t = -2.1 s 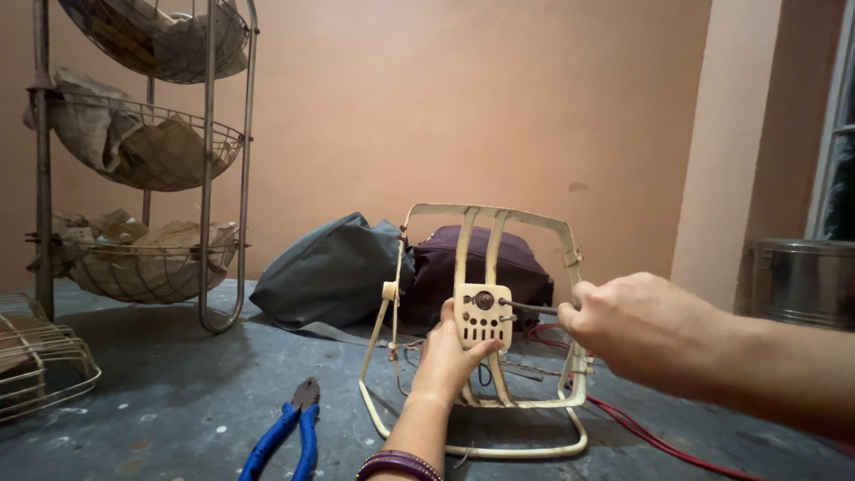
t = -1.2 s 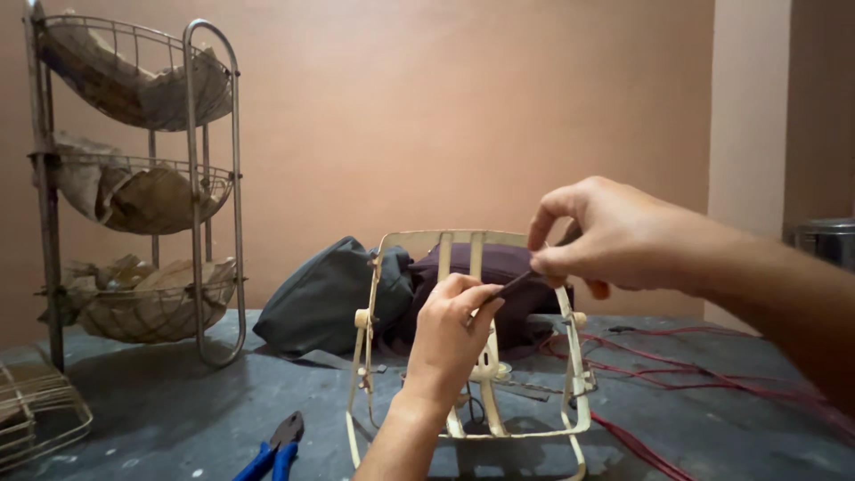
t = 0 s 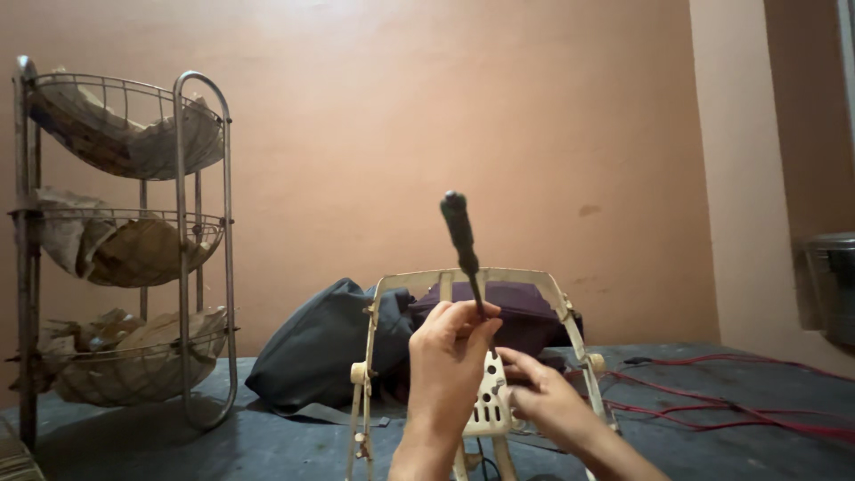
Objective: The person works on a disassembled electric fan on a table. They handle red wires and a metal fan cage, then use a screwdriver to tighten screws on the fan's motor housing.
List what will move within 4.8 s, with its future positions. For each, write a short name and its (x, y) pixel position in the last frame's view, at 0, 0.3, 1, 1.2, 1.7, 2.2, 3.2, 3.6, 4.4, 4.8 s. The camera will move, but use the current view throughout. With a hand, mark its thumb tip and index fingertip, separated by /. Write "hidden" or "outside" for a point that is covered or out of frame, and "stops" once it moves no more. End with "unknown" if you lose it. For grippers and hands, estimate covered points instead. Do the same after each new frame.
dark-handled screwdriver: (468, 261) (461, 272) (461, 279) (460, 283) (473, 294) (477, 300) (486, 305) (488, 303) (497, 340) (502, 364)
left hand: (495, 324)/(492, 313) (490, 332)/(487, 321) (488, 334)/(485, 325) (487, 336)/(486, 326) (490, 341)/(491, 332) (496, 345)/(495, 335) (498, 347)/(499, 340) (497, 348)/(498, 339) (506, 361)/(505, 346) (467, 375)/(454, 335)
right hand: (503, 394)/(492, 352) (490, 450)/(498, 342) (487, 436)/(495, 340) (487, 436)/(493, 341) (482, 434)/(493, 339) (483, 435)/(495, 341) (487, 439)/(499, 345) (530, 338)/(506, 277) (514, 352)/(522, 350) (533, 350)/(534, 348)

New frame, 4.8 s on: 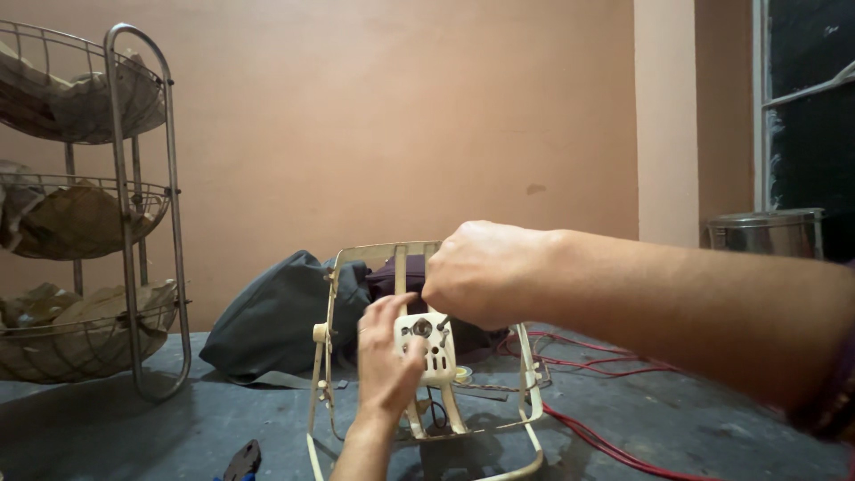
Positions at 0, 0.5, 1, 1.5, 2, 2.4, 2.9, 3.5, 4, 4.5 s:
dark-handled screwdriver: (448, 318) (444, 324) (445, 341) (442, 331) (480, 307) (485, 304) (493, 309) (499, 308) (485, 345) (493, 365)
left hand: (417, 334)/(406, 299) (433, 357)/(381, 335) (441, 364)/(426, 338) (443, 366)/(412, 341) (443, 363)/(414, 335) (445, 358)/(407, 338) (444, 355)/(415, 352) stops
right hand: (475, 305)/(476, 304) (481, 310)/(480, 308) (487, 324)/(480, 323) (500, 340)/(487, 333) (502, 305)/(492, 305) (521, 304)/(507, 301) (537, 314)/(531, 312) (546, 304)/(533, 312) (533, 367)/(544, 352) (539, 410)/(511, 361)

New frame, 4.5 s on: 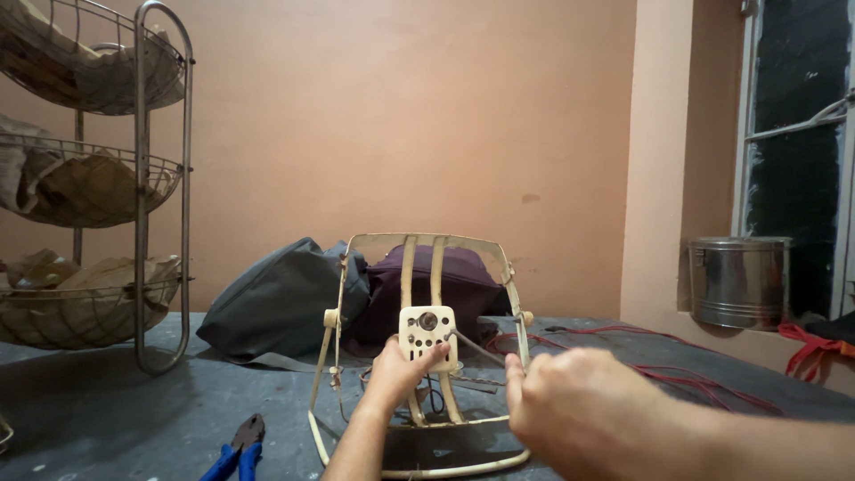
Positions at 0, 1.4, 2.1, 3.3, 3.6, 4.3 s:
dark-handled screwdriver: (501, 361) (504, 319) (510, 320) (493, 315) (501, 314) (502, 321)
left hand: (445, 349)/(415, 343) (451, 358)/(436, 353) (415, 323)/(428, 352) (413, 327)/(413, 350) (414, 327)/(411, 346) (420, 327)/(416, 347)
right hand: (544, 405)/(518, 358) (547, 322)/(537, 287) (566, 319)/(521, 302) (538, 298)/(523, 311) (542, 302)/(518, 315) (543, 319)/(555, 305)

